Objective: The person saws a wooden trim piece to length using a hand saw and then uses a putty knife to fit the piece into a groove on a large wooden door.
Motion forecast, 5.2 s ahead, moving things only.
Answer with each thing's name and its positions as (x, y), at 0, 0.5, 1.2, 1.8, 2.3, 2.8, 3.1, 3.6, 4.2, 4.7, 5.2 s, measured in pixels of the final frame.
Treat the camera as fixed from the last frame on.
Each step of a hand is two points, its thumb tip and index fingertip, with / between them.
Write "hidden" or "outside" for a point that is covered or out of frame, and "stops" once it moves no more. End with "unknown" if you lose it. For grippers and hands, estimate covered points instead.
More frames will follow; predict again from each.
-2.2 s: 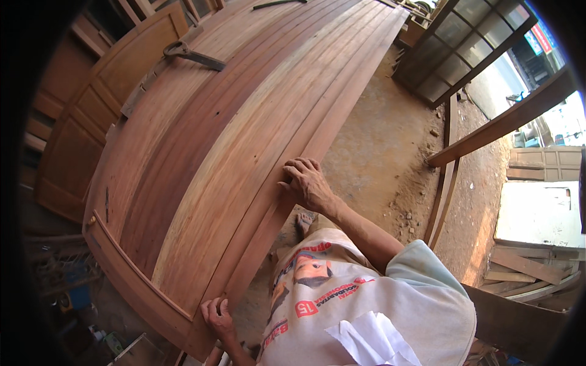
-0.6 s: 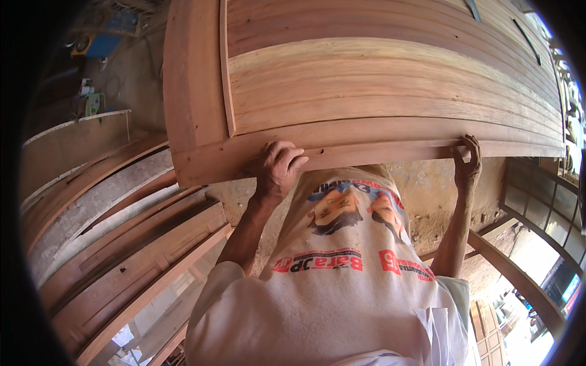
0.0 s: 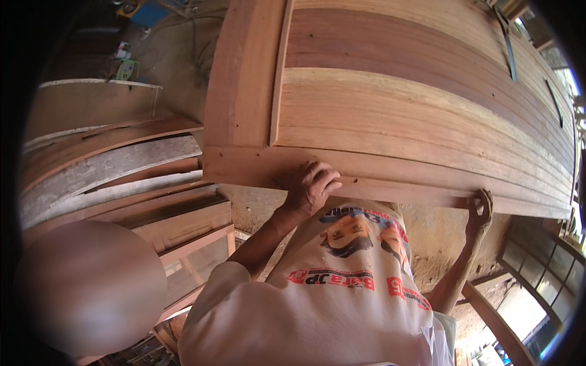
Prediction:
long thin wooden trim strip: (440, 190) (444, 191) (472, 188) (467, 188) (452, 189) (464, 188) (470, 185) (471, 192) (465, 194) (468, 185) (449, 178)
left hand: (338, 184)/(335, 176) (336, 185)/(333, 176) (315, 176)/(311, 167) (328, 172)/(323, 162) (350, 196)/(349, 180) (374, 177)/(371, 166) (366, 174)/(366, 165) (374, 180)/(371, 172) (324, 174)/(319, 165) (348, 163)/(342, 155) (356, 167)/(350, 159)
right hand: (470, 200)/(480, 190) (468, 201)/(477, 191) (458, 199)/(468, 187) (466, 192)/(476, 181) (470, 191)/(479, 181) (464, 197)/(475, 183) (466, 198)/(480, 182) (478, 195)/(485, 186) (471, 186)/(480, 184) (482, 181)/(488, 178) (483, 177)/(489, 173)

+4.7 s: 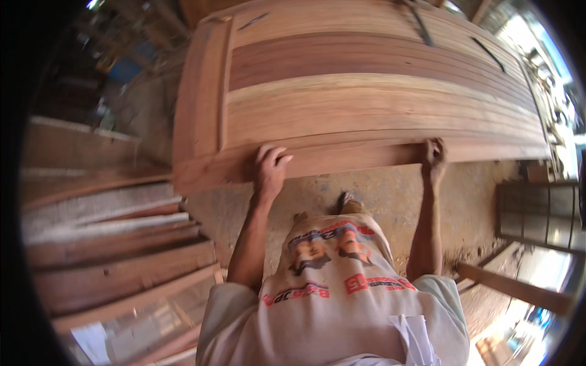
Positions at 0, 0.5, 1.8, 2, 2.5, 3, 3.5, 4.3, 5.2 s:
long thin wooden trim strip: (407, 143) (387, 145) (419, 138) (421, 137) (385, 141) (381, 162) (366, 156) (230, 101) (185, 83)
left hand: (288, 157)/(282, 151) (295, 158)/(287, 152) (285, 154)/(279, 148) (287, 154)/(281, 147) (298, 156)/(290, 150) (293, 180)/(284, 175) (220, 204)/(211, 196) (181, 188)/(176, 184) (166, 134)/(166, 131)
right hand: (427, 140)/(433, 136) (429, 138)/(435, 134) (413, 139)/(426, 132) (415, 140)/(428, 133) (415, 141)/(426, 129) (439, 147)/(439, 145) (398, 149)/(394, 145) (207, 85)/(216, 82) (149, 72)/(157, 66)

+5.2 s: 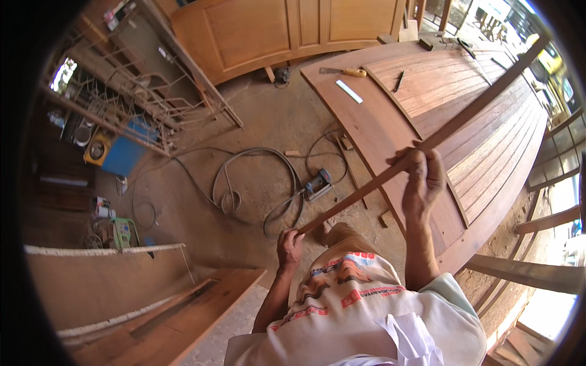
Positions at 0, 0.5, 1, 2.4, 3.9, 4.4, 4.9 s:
long thin wooden trim strip: (403, 165) (359, 79) (316, 28) outside (470, 16) (461, 29) (466, 46)
left hand: (301, 234)/(298, 231) (263, 173)/(261, 169) (233, 102)/(233, 99) (331, 21)/(335, 20) (459, 12)/(462, 13) (462, 28)/(467, 28) (481, 44)/(485, 46)
right hand: (419, 155)/(412, 143) (336, 61)/(337, 59) outside outside (458, 15)/(463, 21) (459, 27)/(460, 35) (460, 38)/(460, 40)

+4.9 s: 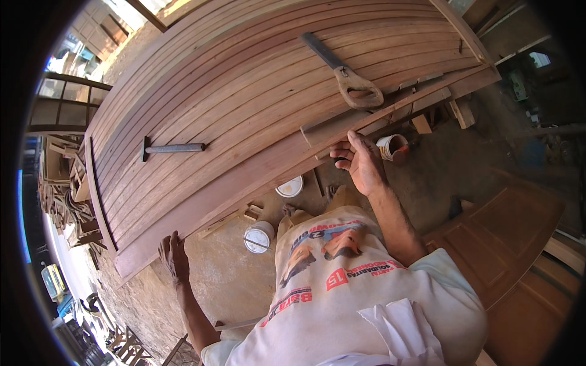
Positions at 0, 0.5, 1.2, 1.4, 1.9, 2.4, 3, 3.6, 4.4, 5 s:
long thin wooden trim strip: (288, 163) (261, 183) (295, 181) (333, 165) (309, 193) (264, 215) (260, 204) (254, 181) (218, 196) (222, 182)
left hand: (181, 240)/(175, 232) (166, 239)/(161, 231) (193, 249)/(192, 250) (218, 255)/(219, 258) (243, 263)/(243, 266) (229, 249)/(219, 253) (200, 253)/(190, 252) (166, 250)/(160, 247) (257, 183)/(254, 170) (206, 202)/(203, 197)
right hand: (353, 132)/(343, 137) (315, 153)/(308, 160) (349, 139)/(350, 148) (362, 133)/(363, 142) (363, 126)/(365, 133) (379, 119)/(375, 119) (354, 136)/(350, 139) (283, 159)/(276, 167) (237, 188)/(237, 185) (339, 111)/(353, 96)

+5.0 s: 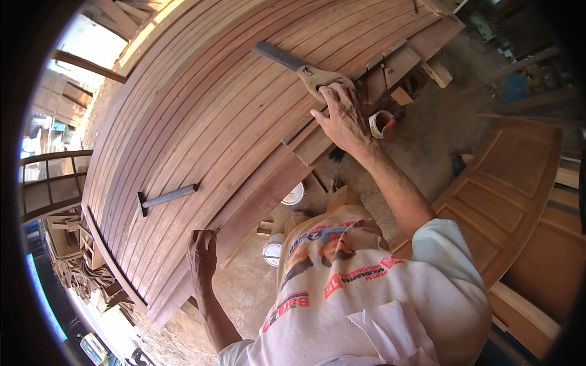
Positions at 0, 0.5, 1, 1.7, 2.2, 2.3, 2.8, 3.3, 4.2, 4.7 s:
long thin wooden trim strip: (224, 213) (246, 189) (257, 178) (272, 160) (275, 162) (277, 159) (290, 141) (277, 156) (272, 162) (270, 162)
hand saw with wooden handle: (305, 70) (320, 62) (400, 89) (381, 116) (377, 116) (376, 114) (383, 117) (380, 114) (387, 145) (389, 144)
left hand: (215, 237)/(211, 233) (246, 206)/(235, 195) (276, 169)/(270, 160) (279, 159)/(279, 152) (344, 102)/(335, 82) (354, 89)/(348, 72) (358, 86)/(350, 77) (362, 84)/(355, 75) stops
right hand: (315, 111)/(324, 92) (351, 65)/(356, 75) (411, 118)/(407, 106) (384, 146)/(386, 136) (375, 143)/(381, 132) (374, 142)/(381, 129) (387, 146)/(390, 133) (386, 143)/(387, 131) (404, 177)/(394, 168) (407, 177)/(395, 179)

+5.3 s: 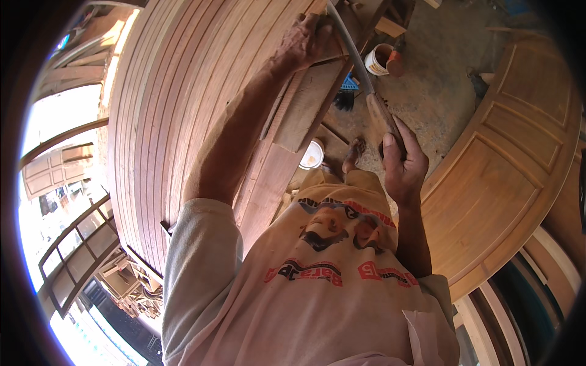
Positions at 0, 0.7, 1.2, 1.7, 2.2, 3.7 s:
long thin wooden trim strip: (262, 154) (262, 150) (264, 151) (264, 152) (263, 151) (268, 138)
hand saw with wooden handle: (372, 95) (362, 82) (362, 78) (362, 77) (354, 75) (355, 76)
left hand: (330, 30)/(321, 21) (330, 32)/(324, 23) (327, 31)/(322, 27) (326, 29)/(319, 26) (328, 27)/(315, 29) (274, 139)/(258, 119)
right hand: (388, 137)/(388, 116) (382, 120)/(384, 102) (382, 113)/(381, 95) (378, 113)/(381, 94) (367, 115)/(372, 96) (365, 108)/(369, 91)

